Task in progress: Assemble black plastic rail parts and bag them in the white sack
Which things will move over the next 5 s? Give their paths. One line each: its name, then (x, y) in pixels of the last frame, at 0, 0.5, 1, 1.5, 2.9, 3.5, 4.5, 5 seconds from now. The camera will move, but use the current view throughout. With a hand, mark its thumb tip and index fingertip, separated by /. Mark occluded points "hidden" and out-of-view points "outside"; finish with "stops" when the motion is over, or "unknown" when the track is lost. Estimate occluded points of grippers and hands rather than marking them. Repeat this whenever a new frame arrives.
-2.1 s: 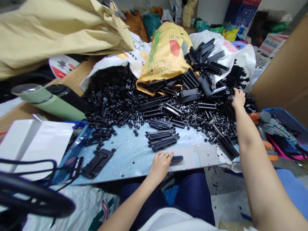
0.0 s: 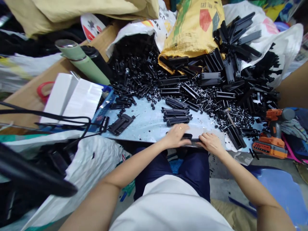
black plastic rail with hinged arm: (180, 135) (181, 133) (182, 133) (182, 133) (193, 183) (177, 127) (177, 127) (177, 118)
flat black plastic rail cover: (200, 141) (200, 139) (200, 139) (199, 138) (208, 191) hidden hidden hidden
left hand: (184, 132)/(183, 126) (165, 114)/(162, 117) (173, 127)/(172, 127) (169, 132)/(173, 129) (183, 168)/(189, 169) (181, 131)/(182, 119) (186, 130)/(181, 115) (185, 123)/(183, 109)
right hand: (195, 142)/(200, 140) (202, 114)/(200, 112) (200, 124)/(199, 124) (194, 133)/(193, 135) (207, 171)/(197, 167) (195, 109)/(195, 109) (179, 104)/(178, 99) (175, 99)/(172, 94)

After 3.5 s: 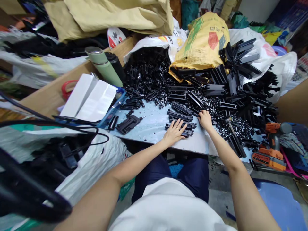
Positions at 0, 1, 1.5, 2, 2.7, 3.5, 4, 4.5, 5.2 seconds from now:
black plastic rail with hinged arm: (181, 133) (181, 133) (181, 124) (180, 127) stops
black plastic rail with hinged arm: hidden (202, 142) (202, 142) (201, 142) (195, 138) (196, 138) (191, 138) (189, 141) (186, 143)
bunch of assembled black rails: (181, 121) (181, 120) (183, 114) (182, 117) stops
left hand: (184, 138)/(186, 126) (189, 137)/(186, 122) (188, 130)/(187, 116) (157, 94)/(155, 94) (188, 138)/(189, 132) (190, 136)/(193, 130) (186, 136)/(187, 131) (183, 138)/(190, 137) (185, 141)/(189, 138)
right hand: (198, 117)/(199, 117) (185, 112)/(184, 107) (181, 107)/(178, 101) (199, 129)/(206, 122) (195, 134)/(193, 127) (193, 140)/(191, 129) (189, 141)/(187, 130) (251, 116)/(256, 114) (248, 109)/(258, 111)

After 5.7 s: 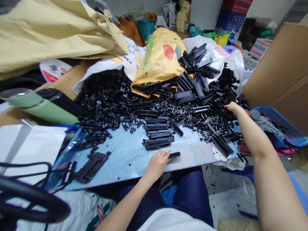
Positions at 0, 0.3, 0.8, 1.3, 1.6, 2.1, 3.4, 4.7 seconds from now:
black plastic rail with hinged arm: (171, 155) (170, 156) (164, 154) (166, 159) (164, 160) (166, 155) (162, 157) (169, 156)
flat black plastic rail cover: hidden hidden (177, 158) (185, 163) (184, 163) (184, 158) (183, 159) (185, 155)
left hand: (166, 157)/(170, 152) (168, 158)/(170, 151) (171, 154)/(172, 154) (181, 168)/(176, 153) (178, 167)/(174, 157) (145, 135)/(144, 131) (151, 155)/(148, 153) (157, 156)/(156, 153)
right hand: (224, 109)/(228, 107) (228, 111)/(233, 106) (180, 162)/(182, 157) (185, 166)/(188, 161) (184, 164)/(186, 159) (184, 161)/(185, 155) (180, 122)/(178, 119) (178, 153)/(178, 153)

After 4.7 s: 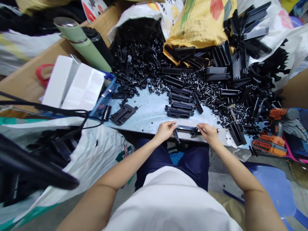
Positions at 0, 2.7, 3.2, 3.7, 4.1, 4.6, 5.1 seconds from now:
orange cordless drill: (275, 130) hidden (192, 72) (185, 75) (188, 84) (185, 97) (176, 107)
black plastic rail with hinged arm: (186, 129) (173, 126) (173, 126) (173, 126) hidden hidden hidden
left hand: (177, 125)/(176, 123) (198, 105)/(190, 96) (196, 105)/(190, 96) (196, 104)/(189, 96) (197, 121)/(186, 108) (196, 123)/(187, 109) (195, 123)/(188, 110)

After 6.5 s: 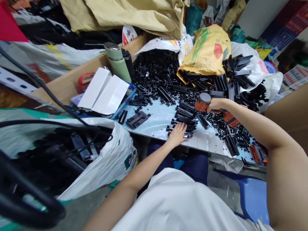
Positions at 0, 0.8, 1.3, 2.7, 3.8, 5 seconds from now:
orange cordless drill: (218, 108) (218, 116) (217, 124) (257, 143) stops
bunch of assembled black rails: (183, 122) (183, 122) (183, 122) (183, 122) (186, 128) hidden
left hand: (187, 138)/(186, 125) (187, 138)/(186, 125) (186, 138)/(186, 125) (184, 137)/(183, 127) (183, 126)/(182, 129) unknown
right hand: (207, 112)/(208, 112) (209, 120)/(209, 121) (208, 129)/(208, 127) (251, 134)/(255, 137) (185, 120)/(185, 115) (147, 133)/(148, 124)

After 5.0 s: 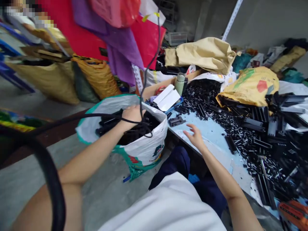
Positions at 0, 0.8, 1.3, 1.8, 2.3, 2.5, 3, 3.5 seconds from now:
black plastic rail channel: hidden hidden hidden (222, 149) (218, 156) (222, 155) (218, 152) (212, 158)
bunch of small black link arms: hidden (194, 120) (205, 133) (205, 135) (207, 137) stops
right hand: (183, 131)/(184, 127) (215, 134)/(213, 135) (206, 114)/(208, 111) (222, 143)/(220, 142) (220, 152)/(216, 146) (219, 157)/(217, 148) (218, 155)/(219, 147) (287, 171)/(293, 172)

